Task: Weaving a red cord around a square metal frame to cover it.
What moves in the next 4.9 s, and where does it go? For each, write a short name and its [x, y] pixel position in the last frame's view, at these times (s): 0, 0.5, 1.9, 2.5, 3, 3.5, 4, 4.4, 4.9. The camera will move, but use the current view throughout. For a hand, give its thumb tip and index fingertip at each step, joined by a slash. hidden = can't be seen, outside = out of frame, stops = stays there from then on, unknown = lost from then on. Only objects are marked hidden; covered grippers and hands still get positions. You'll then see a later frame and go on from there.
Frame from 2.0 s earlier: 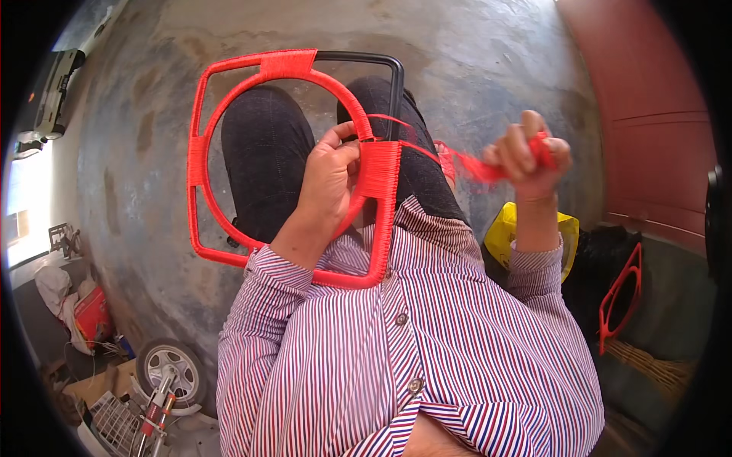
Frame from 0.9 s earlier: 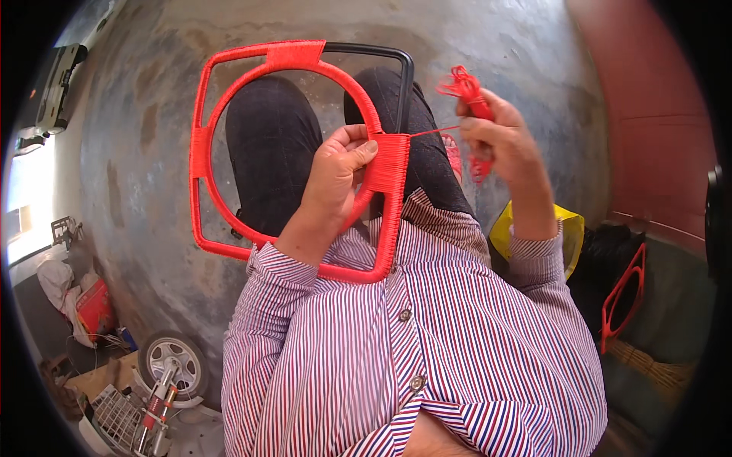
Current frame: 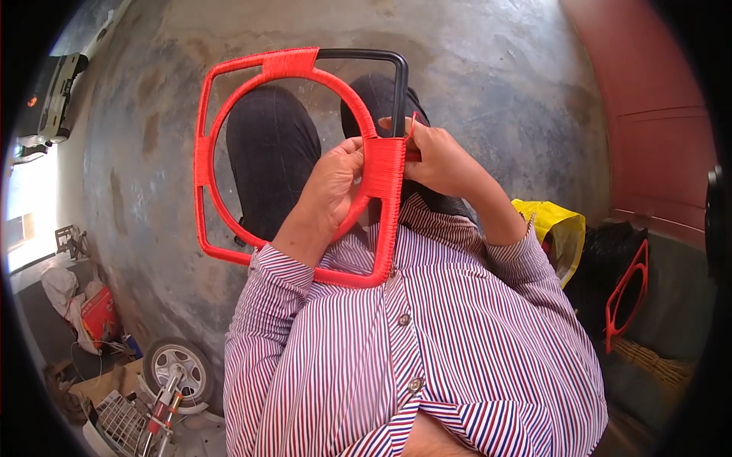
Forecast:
bundle of red cord: [414, 121] [364, 138] [434, 132] [444, 132] [442, 133] [424, 135] [453, 139] [449, 133] [378, 109]
left hand: [374, 147]/[380, 141] [344, 134]/[355, 141] [344, 136]/[368, 128] [354, 141]/[378, 130] [356, 141]/[375, 129] [357, 141]/[375, 127] [359, 144]/[374, 130] [356, 139]/[375, 128] [353, 134]/[349, 123]
right hand: [393, 165]/[392, 131] [388, 133]/[378, 103] [421, 124]/[421, 143] [427, 123]/[439, 140] [425, 122]/[430, 139] [407, 137]/[405, 148] [437, 140]/[438, 151] [445, 118]/[441, 125] [391, 100]/[396, 79]

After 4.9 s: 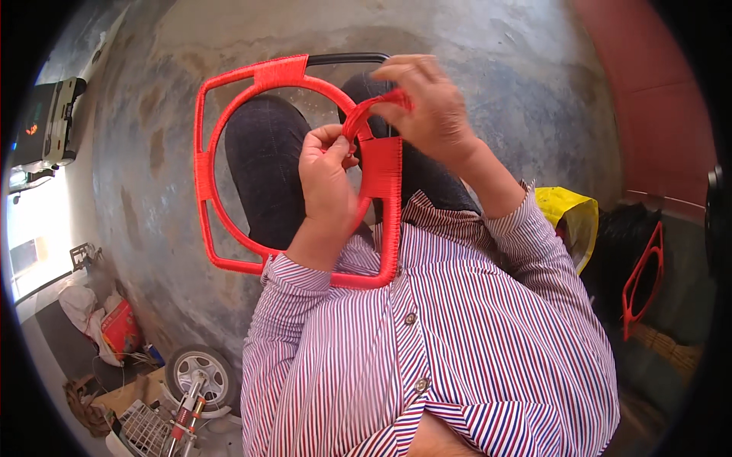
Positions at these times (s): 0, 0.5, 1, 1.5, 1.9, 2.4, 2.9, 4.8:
bundle of red cord: [371, 110] [364, 101] [551, 124] [455, 119] [464, 102] [443, 119] [444, 120] hidden
left hand: [348, 137]/[343, 126] [370, 143]/[365, 134] [355, 146]/[363, 125] [341, 140]/[358, 135] [347, 130]/[361, 132] [352, 138]/[363, 133] [366, 135]/[376, 132] [353, 139]/[369, 129]
right hand: [382, 99]/[384, 78] [388, 143]/[386, 128] [578, 95]/[571, 106] [442, 114]/[438, 109] [445, 101]/[444, 104] [429, 119]/[427, 110] [432, 121]/[430, 111] [408, 167]/[401, 134]

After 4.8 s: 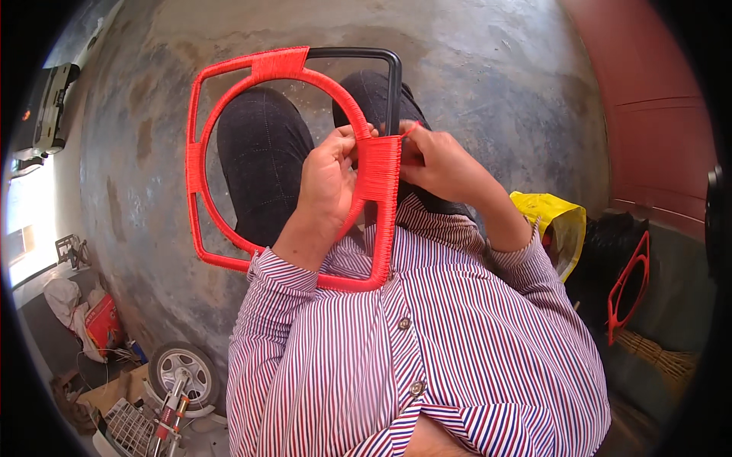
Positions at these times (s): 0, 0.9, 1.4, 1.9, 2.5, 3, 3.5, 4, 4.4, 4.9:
bundle of red cord: hidden [402, 117] [539, 104] [426, 126] [438, 121] [437, 120] [436, 120] [437, 120] [443, 125] [442, 125]
left hand: [349, 137]/[366, 127] [314, 129]/[332, 128] [325, 119]/[357, 113] [334, 128]/[357, 127] [348, 137]/[353, 130] [347, 136]/[354, 130] [347, 134]/[352, 129] [348, 135]/[354, 130] [348, 137]/[356, 133] [348, 144]/[361, 130]
right hand: [403, 168]/[397, 134] [428, 119]/[427, 110] [551, 87]/[549, 94] [411, 124]/[414, 135] [424, 118]/[431, 129] [422, 120]/[425, 130] [418, 120]/[423, 128] [421, 118]/[421, 126] [426, 121]/[430, 129] [427, 123]/[431, 133]

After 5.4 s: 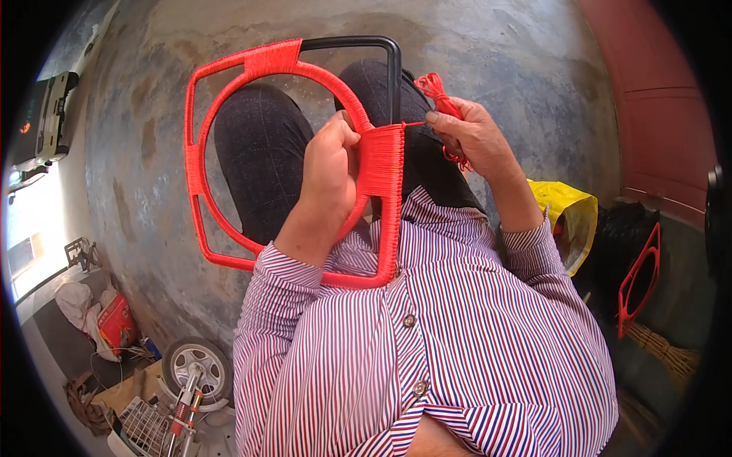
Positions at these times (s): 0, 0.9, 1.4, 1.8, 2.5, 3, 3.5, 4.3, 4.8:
bundle of red cord: [447, 114] [458, 127] [455, 123] [453, 127] [451, 117] [407, 115] [409, 116] [411, 117] [413, 112]
left hand: [354, 136]/[362, 120] [350, 121]/[377, 123] [352, 126]/[370, 130] [351, 121]/[365, 126] [347, 125]/[359, 125] [345, 128]/[352, 133] [348, 127]/[352, 131] [348, 126]/[355, 128] [346, 126]/[363, 119]
right hand: [430, 115]/[435, 125] [445, 130]/[451, 139] [440, 129]/[447, 138] [441, 134]/[446, 144] [436, 112]/[440, 127] [382, 115]/[387, 121] [384, 116]/[391, 124] [386, 119]/[390, 125] [392, 113]/[393, 126]

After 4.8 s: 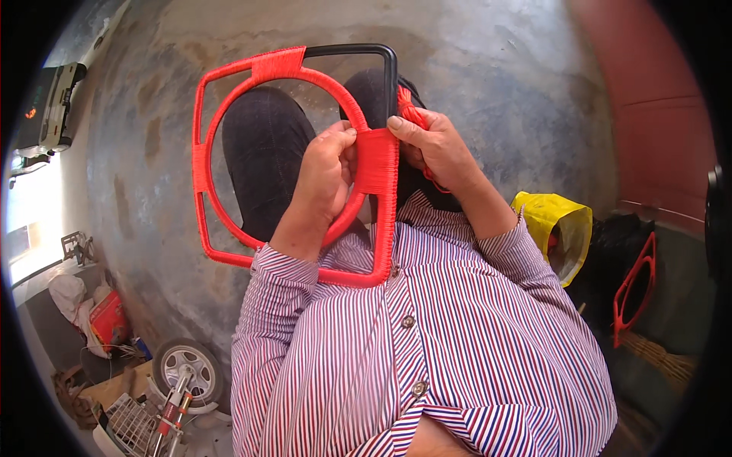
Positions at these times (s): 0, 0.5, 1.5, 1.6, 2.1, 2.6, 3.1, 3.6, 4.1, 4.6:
bundle of red cord: [414, 120] [464, 77] [406, 99] [404, 101] [405, 103] [404, 105] [399, 101] [435, 105] [541, 122] [442, 139]
left hand: [350, 131]/[366, 125] [353, 116]/[373, 113] [340, 119]/[374, 104] [339, 119]/[375, 106] [342, 120]/[378, 107] [344, 121]/[381, 109] [346, 122]/[381, 108] [376, 126]/[387, 120] [370, 133]/[374, 129] [373, 141]/[375, 126]
right hand: [394, 120]/[394, 132] [457, 80]/[456, 89] outside outside unknown

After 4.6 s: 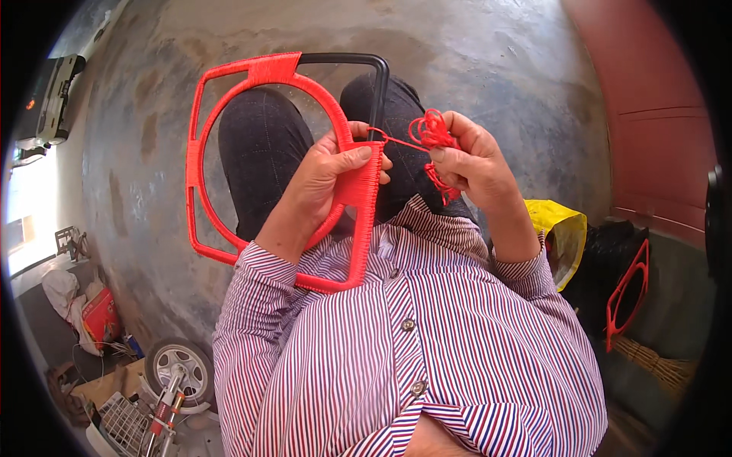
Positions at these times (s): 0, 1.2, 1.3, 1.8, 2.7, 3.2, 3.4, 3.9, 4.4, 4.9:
bundle of red cord: [438, 146] [432, 137] [443, 137] [494, 129] [381, 106] [397, 93] [428, 119] [557, 155] [446, 138] [457, 142]
right hand: [432, 149]/[428, 136] [417, 136]/[414, 130] [430, 140]/[425, 129] [496, 122]/[482, 109] [388, 124]/[383, 83] [391, 91]/[388, 79] [446, 127]/[440, 116] [572, 134]/[563, 143] [424, 150]/[427, 162] [448, 150]/[450, 158]

